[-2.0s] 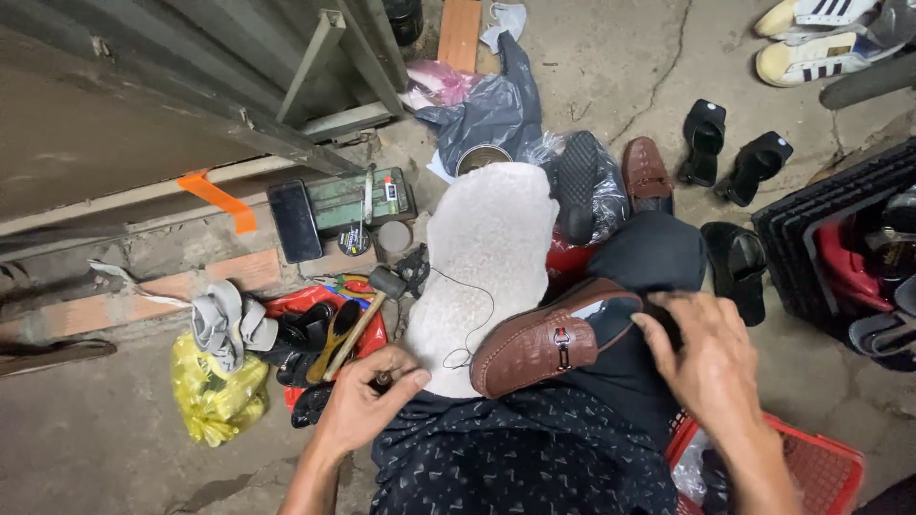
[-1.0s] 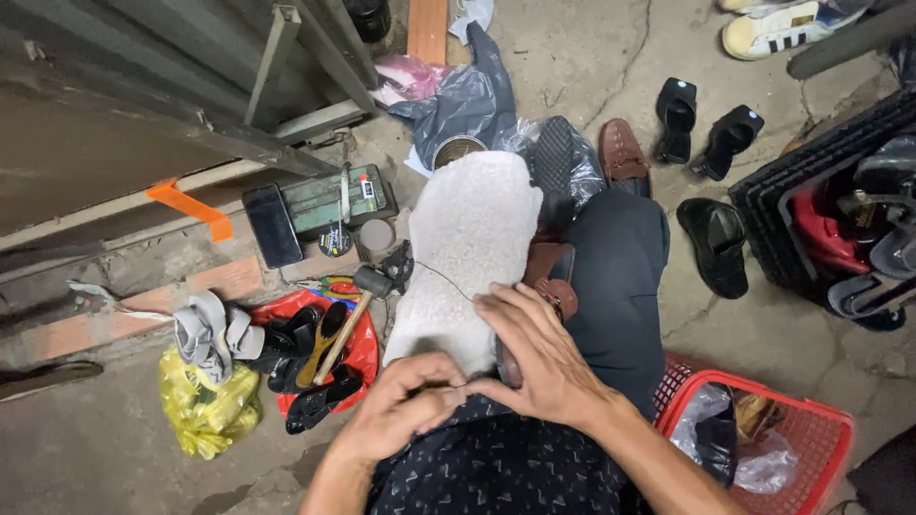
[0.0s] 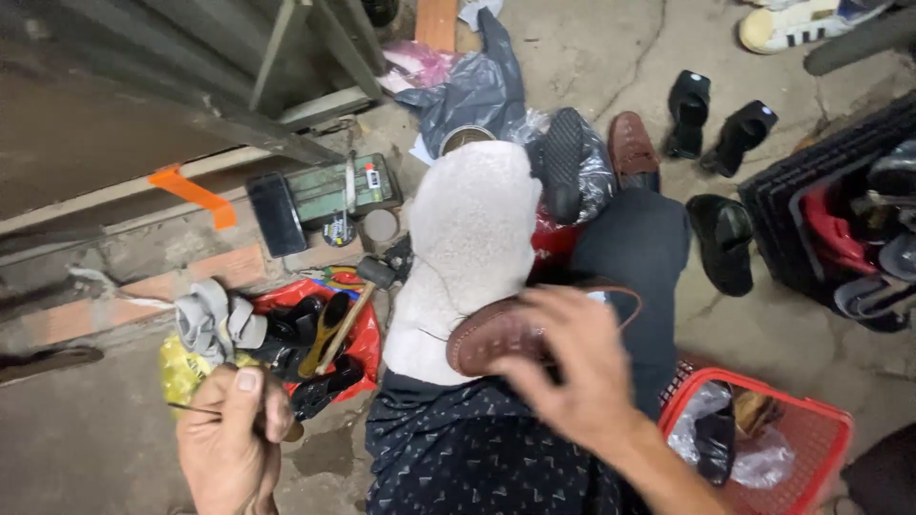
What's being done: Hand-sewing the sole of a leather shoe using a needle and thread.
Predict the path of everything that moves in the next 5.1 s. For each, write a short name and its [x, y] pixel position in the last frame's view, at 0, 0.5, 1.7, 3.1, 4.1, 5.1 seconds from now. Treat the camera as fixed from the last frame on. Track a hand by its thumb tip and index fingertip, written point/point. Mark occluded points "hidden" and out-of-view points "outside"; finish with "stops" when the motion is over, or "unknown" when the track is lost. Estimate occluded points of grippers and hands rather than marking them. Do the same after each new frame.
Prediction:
brown leather loafer with metal buckle: [537, 332] [542, 336] [562, 331] [559, 331] [565, 331] [545, 340]
wooden-handled sewing awl: [243, 421] [406, 369] [400, 394] [378, 366] [400, 367] [236, 370]
black sewing thread: [426, 335] [436, 306] [444, 320] [455, 331] [450, 353] [428, 336]
left hand: [251, 372]/[259, 413] [456, 361]/[442, 348] [431, 376]/[427, 384] [422, 354]/[410, 334] [426, 358]/[432, 352] [257, 359]/[248, 338]
right hand: [499, 365]/[513, 310] [586, 395]/[576, 369] [454, 382]/[464, 337] [450, 386]/[475, 335] [451, 391]/[478, 336] [596, 362]/[591, 333]

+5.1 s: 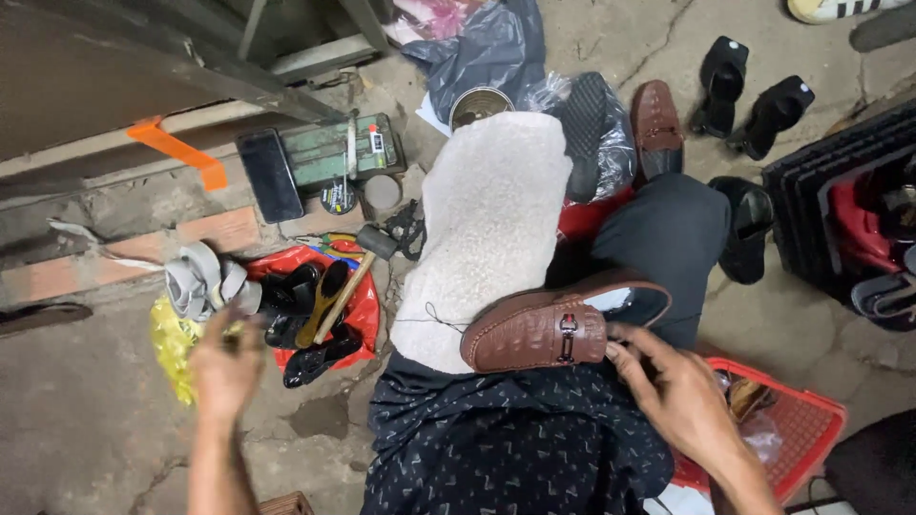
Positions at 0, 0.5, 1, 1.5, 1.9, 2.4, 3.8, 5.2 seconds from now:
brown leather loafer with metal buckle: [563, 329] [561, 322] [560, 322] [552, 319] [552, 314] [555, 313] [688, 345] [576, 283]
wooden-handled sewing awl: [232, 340] [431, 367] [369, 348] [430, 359] [432, 352] [433, 362] [604, 419] [417, 329]
black sewing thread: [438, 318] [458, 341] [431, 326] [456, 348] [460, 348] [464, 366] [448, 294] [448, 294]
left hand: [254, 330]/[244, 307] [494, 373]/[457, 282] [387, 316]/[404, 336] [479, 365]/[456, 312] [490, 370]/[454, 334] [486, 360]/[444, 378] [578, 432]/[626, 408] [418, 342]/[467, 310]
right hand: [617, 358]/[612, 325] [686, 318]/[680, 337] [612, 344]/[613, 315] [656, 339]/[661, 359] [617, 332]/[610, 320] [602, 305]/[615, 319] [647, 414]/[698, 324] [486, 322]/[490, 269]

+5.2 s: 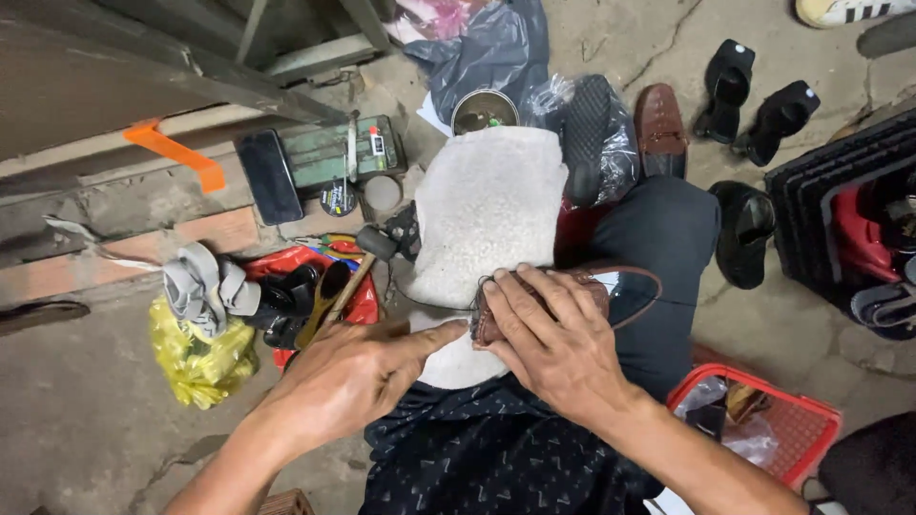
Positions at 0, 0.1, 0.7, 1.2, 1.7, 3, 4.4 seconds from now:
brown leather loafer with metal buckle: [572, 300] [573, 295] [587, 294] [549, 304] [566, 313] [551, 319] [554, 334]
wooden-handled sewing awl: [412, 345] [415, 340] [423, 324] [384, 325] [377, 326] [390, 319] [374, 314]
left hand: [414, 358]/[463, 326] [412, 356]/[464, 321] [412, 350]/[471, 317] [398, 329]/[432, 305] [389, 333]/[414, 312] [400, 330]/[431, 310] [393, 325]/[422, 313]
right hand: [481, 337]/[486, 286] [481, 330]/[484, 283] [486, 341]/[496, 277] [762, 359]/[761, 350] [647, 279]/[640, 252] [775, 385]/[760, 378] [555, 343]/[539, 336]

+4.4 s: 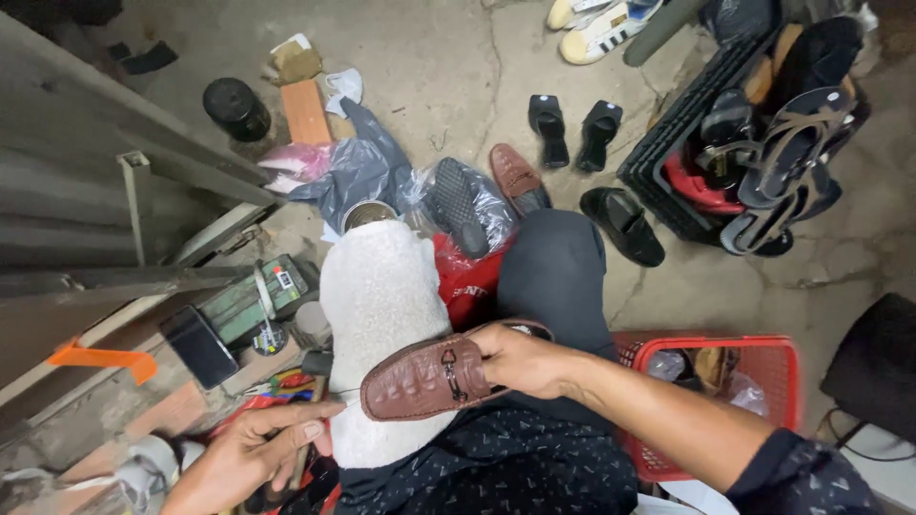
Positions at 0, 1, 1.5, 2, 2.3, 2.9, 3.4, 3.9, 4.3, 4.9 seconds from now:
wooden-handled sewing awl: [293, 423] [312, 412] [322, 421] [327, 406] [323, 407] [257, 436] [284, 433] [267, 469] [227, 511] [281, 467]
black sewing thread: [345, 392] [346, 384] [348, 387] [349, 390] [350, 391] [351, 394] [352, 384] [330, 393] [330, 417] [344, 402]
left hand: [313, 426]/[343, 405] [315, 419]/[359, 412] [333, 435]/[364, 408] [349, 424]/[365, 407] [364, 403]/[335, 412] [315, 435]/[271, 401] [326, 421]/[315, 388] [321, 434]/[322, 445] [259, 488]/outside [329, 438]/[292, 465]
right hand: [452, 381]/[438, 381] [419, 376]/[383, 377] [428, 380]/[397, 378] [484, 363]/[468, 365] [476, 366]/[438, 359] [461, 372]/[449, 378] [470, 379]/[473, 340] [335, 421]/[330, 386] [335, 420]/[335, 382] [544, 386]/[538, 347]

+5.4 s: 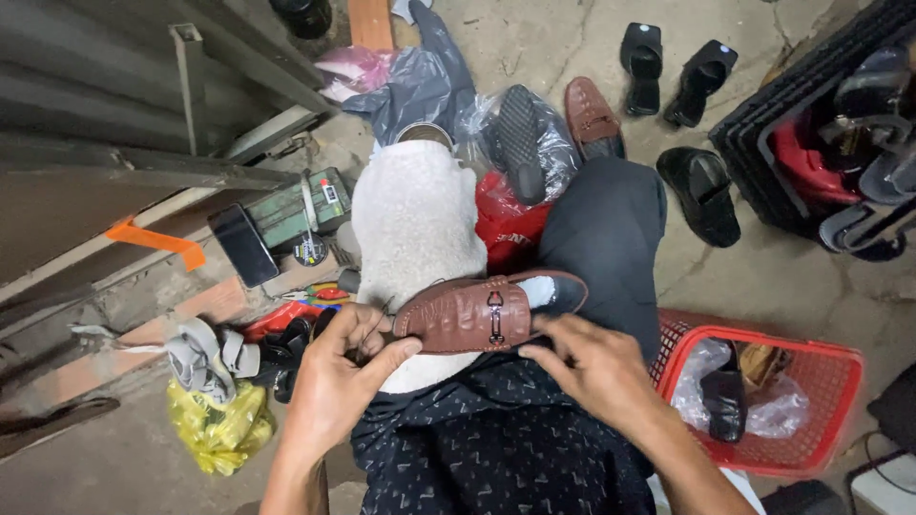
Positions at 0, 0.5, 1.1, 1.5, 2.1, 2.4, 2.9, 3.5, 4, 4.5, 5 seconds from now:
brown leather loafer with metal buckle: [488, 312] [488, 311] [485, 311] [481, 314] [476, 317] [484, 318] [480, 315] [462, 315] [487, 317] [493, 303] [459, 329]
wooden-handled sewing awl: [356, 353] [345, 357] [344, 359] [323, 344] [353, 378] [378, 386] [332, 376] [121, 512] [323, 373] [341, 375] [321, 385]
black sewing thread: [386, 323] [377, 320] [376, 318] [373, 325] [378, 328] [325, 318] [371, 317] [407, 327] [378, 325] [414, 351] [355, 334]
left hand: [412, 345]/[385, 339] [400, 351]/[370, 333] [400, 351]/[366, 318] [360, 320]/[362, 311] [380, 333]/[370, 302] [416, 334]/[381, 298] [362, 370]/[364, 314] [87, 477]/[78, 484] [357, 355]/[348, 308] [388, 383]/[383, 332] [331, 341]/[355, 347]
right hand: [532, 357]/[533, 322] [547, 343]/[542, 326] [605, 306]/[599, 300] [550, 321]/[566, 277] [418, 366]/[425, 294] [431, 370]/[443, 301] [414, 371]/[419, 304] [369, 356]/[378, 297] [542, 323]/[544, 296] [548, 336]/[566, 339] [516, 368]/[530, 374]

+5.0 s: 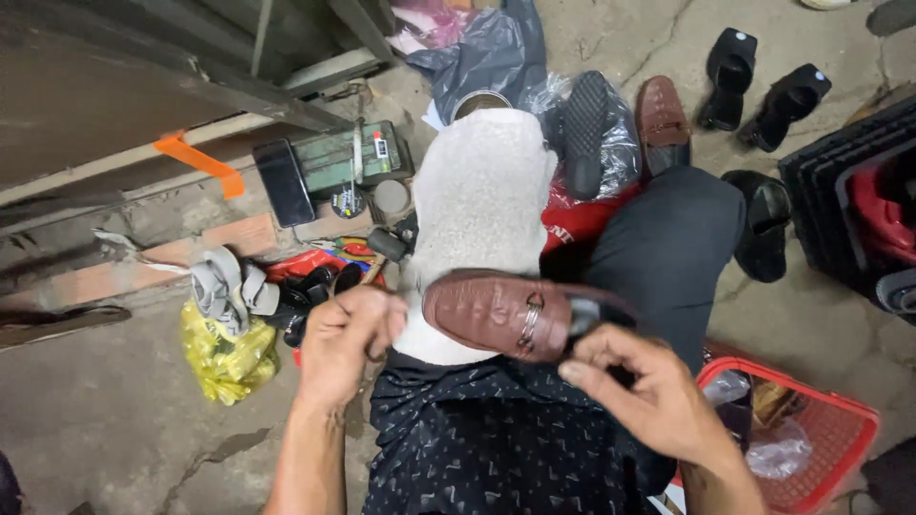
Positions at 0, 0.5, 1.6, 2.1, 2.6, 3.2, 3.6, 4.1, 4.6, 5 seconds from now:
brown leather loafer with metal buckle: [522, 316] [508, 317] [528, 315] [516, 307] [576, 288] [579, 290] [532, 302] [520, 288] [500, 295] [526, 317]
wooden-handled sewing awl: [366, 343] [361, 331] [426, 336] [388, 334] [428, 352] [496, 344] [403, 350] [392, 335] [370, 318] [356, 309]
black sewing thread: [415, 300] [407, 314] [438, 310] [424, 302] [426, 290] [426, 290] [426, 290] [426, 290] [426, 290] [404, 299]
left hand: [383, 301]/[404, 312] [352, 270]/[364, 308] [468, 331]/[429, 339] [376, 305]/[383, 279] [453, 363]/[468, 311] [485, 363]/[516, 324] [403, 367]/[446, 331] [365, 364]/[432, 328] [398, 330]/[406, 281] [387, 324]/[396, 279]
right hand: [570, 366]/[582, 375] [659, 333]/[680, 346] [584, 321]/[601, 323] [447, 355]/[458, 284] [563, 327]/[561, 246] [566, 327]/[564, 245] [503, 342]/[488, 268] [446, 319]/[448, 280] [528, 314]/[525, 282] [730, 365]/[733, 353]

